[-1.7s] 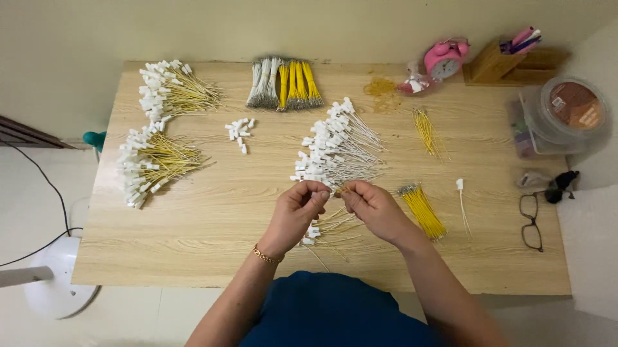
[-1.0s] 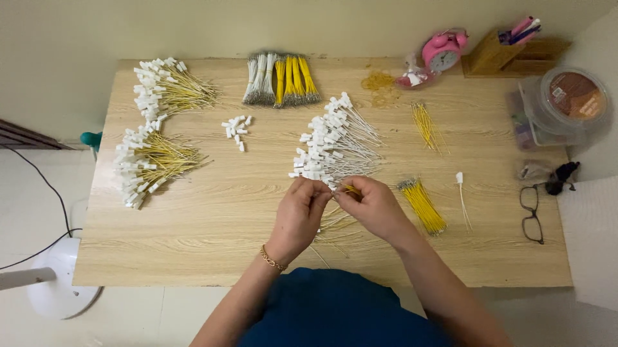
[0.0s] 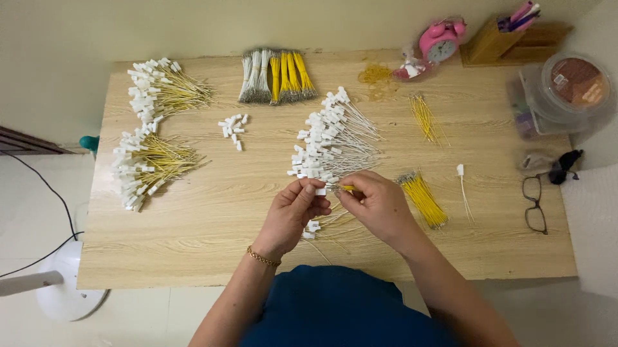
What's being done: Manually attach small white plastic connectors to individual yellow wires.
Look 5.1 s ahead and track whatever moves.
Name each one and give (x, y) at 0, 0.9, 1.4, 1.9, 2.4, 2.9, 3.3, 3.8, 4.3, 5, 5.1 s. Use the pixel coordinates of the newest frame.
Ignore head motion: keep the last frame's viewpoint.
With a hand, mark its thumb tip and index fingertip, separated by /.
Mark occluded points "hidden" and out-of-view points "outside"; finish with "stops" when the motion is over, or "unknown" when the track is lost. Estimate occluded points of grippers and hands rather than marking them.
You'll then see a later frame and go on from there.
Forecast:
small bunch of yellow wires: (349, 189) (343, 190) (348, 196) (371, 195) (374, 193) (363, 189) (349, 191) (342, 194) (336, 202) (360, 184) (352, 186)
white connector with white lead: (321, 192) (324, 194) (326, 198) (313, 217) hidden hidden hidden hidden hidden hidden hidden
white connector with white lead: hidden hidden hidden hidden hidden (323, 185) (318, 195) (318, 198) (320, 203) hidden hidden
left hand: (310, 185)/(323, 183) (314, 188)/(322, 188) (317, 194)/(325, 191) (308, 219)/(311, 215) (328, 195)/(330, 188) (324, 190)/(325, 184) (310, 196)/(315, 189) (307, 197)/(314, 190) (313, 202)/(316, 199) (302, 197)/(296, 184) (301, 192)/(299, 182)
right hand: (338, 195)/(338, 190) (337, 193)/(337, 191) (333, 200)/(332, 198) (361, 192)/(361, 208) (359, 197)/(358, 195) (352, 192)/(352, 189) (338, 198)/(336, 194) (333, 202)/(329, 196) (331, 207)/(329, 201) (358, 187)/(356, 185) (350, 192)/(350, 190)

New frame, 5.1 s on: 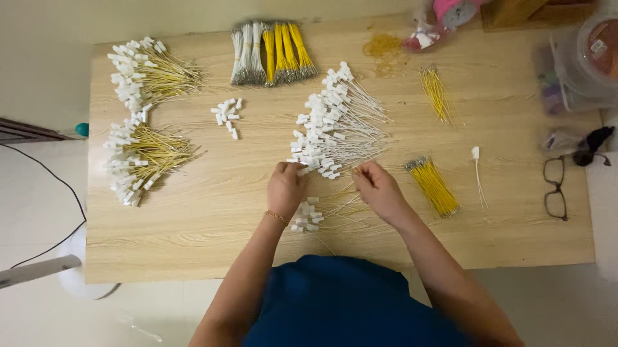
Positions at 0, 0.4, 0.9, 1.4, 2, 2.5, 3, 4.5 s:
small bunch of yellow wires: (358, 173) (349, 167) (344, 174) (343, 175) (342, 179) (337, 182) (397, 166) (350, 177)
white connector with white lead: (302, 172) (302, 168) (313, 178) (312, 179) (316, 182) (322, 189) hidden hidden
left hand: (305, 178)/(302, 167) (306, 176)/(302, 160) (306, 180)/(310, 168) (301, 181)/(309, 171) (306, 183)/(310, 175) (314, 189)/(316, 182) (326, 194)/(325, 187) (324, 184)/(329, 185)
right hand: (356, 179)/(356, 177) (339, 176)/(337, 171) (330, 183)/(328, 176) (333, 182)/(330, 181) (335, 187)/(330, 184) (333, 193)/(332, 189) (395, 165)/(391, 168) (341, 185)/(341, 187)

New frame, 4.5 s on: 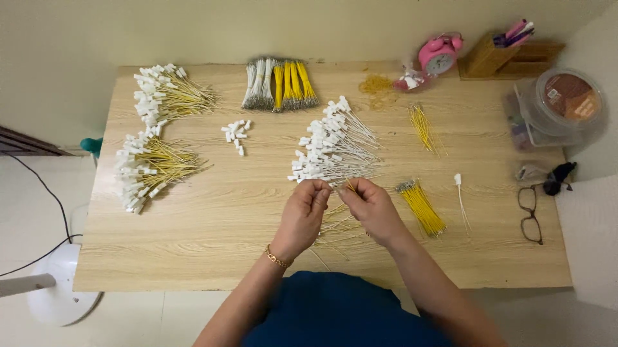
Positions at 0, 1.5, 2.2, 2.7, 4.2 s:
small bunch of yellow wires: (350, 186) (355, 193) (351, 195) (337, 198) (357, 183)
white connector with white lead: (327, 189) (327, 196) (326, 198) (325, 204) hidden
left hand: (326, 190)/(330, 192) (325, 200)/(329, 189) (322, 197)/(326, 190) (320, 204)/(322, 198) (315, 184)/(315, 174)
right hand: (341, 193)/(340, 195) (349, 197)/(349, 195) (340, 203)/(341, 198) (331, 207)/(335, 203) (341, 189)/(344, 185)

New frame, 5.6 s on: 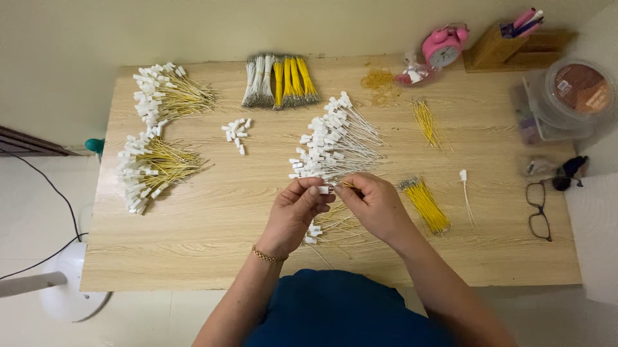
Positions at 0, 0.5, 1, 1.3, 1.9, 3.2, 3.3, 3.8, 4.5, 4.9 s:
small bunch of yellow wires: (349, 185) (343, 189) (353, 197) (383, 182) (350, 189) (344, 195) (342, 195) (337, 199) stops
white connector with white lead: (323, 190) (323, 192) (308, 212) hidden hidden hidden hidden hidden hidden hidden
white connector with white lead: hidden hidden hidden hidden (310, 188) (319, 196) (322, 196) (324, 199) stops
left hand: (315, 187)/(320, 181) (316, 191)/(319, 184) (304, 212)/(304, 207) (306, 208)/(302, 200) (311, 194)/(309, 185) (309, 193)/(316, 187) (310, 194)/(317, 188) (316, 197)/(320, 193) (312, 195)/(318, 192) (315, 200)/(318, 196)
right hand: (342, 190)/(338, 192) (337, 196)/(337, 197) (346, 197)/(342, 198) (380, 183)/(377, 182) (343, 192)/(341, 191) (335, 202)/(334, 197) (336, 202)/(336, 200) (334, 203)/(334, 200) (336, 203)/(336, 198) (333, 206)/(333, 203)

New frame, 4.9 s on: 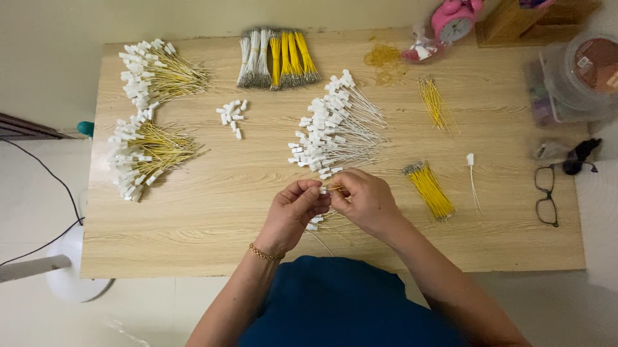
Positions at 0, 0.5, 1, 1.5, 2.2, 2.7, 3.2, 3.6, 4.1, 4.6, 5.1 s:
small bunch of yellow wires: (337, 189) (347, 185) (358, 178) (352, 172) (345, 180) (353, 183) (353, 186) (347, 186) (346, 187) (332, 195) (367, 187)
white connector with white lead: (323, 190) (308, 200) hidden hidden hidden hidden hidden hidden hidden hidden hidden
white connector with white lead: hidden hidden (297, 149) (289, 147) (327, 180) (323, 182) (319, 182) (323, 186) (326, 187) (321, 196) hidden
left hand: (314, 188)/(318, 184) (307, 201)/(306, 196) (294, 153)/(298, 147) (288, 151)/(290, 141) (324, 183)/(328, 179) (313, 183)/(319, 176) (307, 177)/(317, 172) (313, 180)/(321, 175) (315, 183)/(322, 179) (316, 194)/(317, 192) (327, 191)/(324, 184)
right hand: (333, 195)/(333, 191) (344, 189)/(339, 184) (353, 181)/(354, 178) (348, 176)/(346, 169) (340, 185)/(336, 179) (344, 186)/(339, 180) (343, 190)/(340, 186) (343, 190)/(338, 185) (337, 191)/(340, 190) (332, 200)/(332, 197) (362, 190)/(367, 186)

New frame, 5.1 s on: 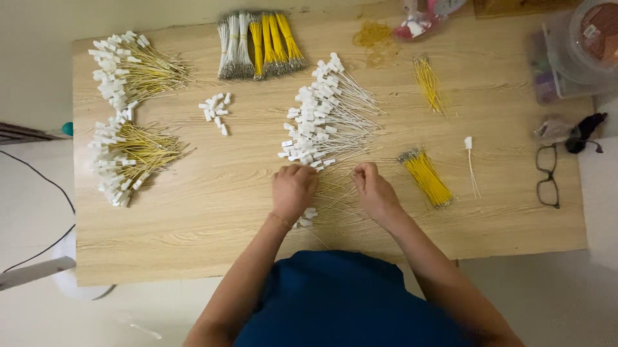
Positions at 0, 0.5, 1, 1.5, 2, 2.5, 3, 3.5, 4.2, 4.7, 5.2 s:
small bunch of yellow wires: (357, 173) (351, 169) (326, 176) (330, 179) (325, 182) hidden hidden hidden hidden hidden hidden
white connector with white lead: hidden (311, 163) (306, 175) (314, 177) (316, 183) hidden hidden hidden hidden hidden hidden
white connector with white lead: hidden hidden hidden hidden hidden hidden hidden hidden (413, 183) (498, 218) (534, 234)
single yellow wire: hidden hidden hidden hidden hidden hidden hidden (449, 151) (479, 193) (536, 239) (590, 264)
left hand: (317, 179)/(313, 171) (311, 166)/(311, 159) (296, 174)/(301, 166) (301, 176)/(306, 169) (308, 181)/(310, 176) (303, 189)/(303, 186) (334, 171)/(335, 171) (334, 173)/(333, 170) (423, 188)/(422, 177) (495, 209)/(506, 206) (526, 221)/(534, 222)
right hand: (352, 176)/(357, 172) (346, 174)/(344, 170) (323, 180)/(321, 179) (333, 183)/(329, 179) (325, 186)/(325, 183) (429, 160)/(435, 154) (422, 172)/(429, 169) (448, 159)/(450, 156) (470, 193)/(471, 188) (529, 243)/(525, 237) (581, 270)/(574, 265)

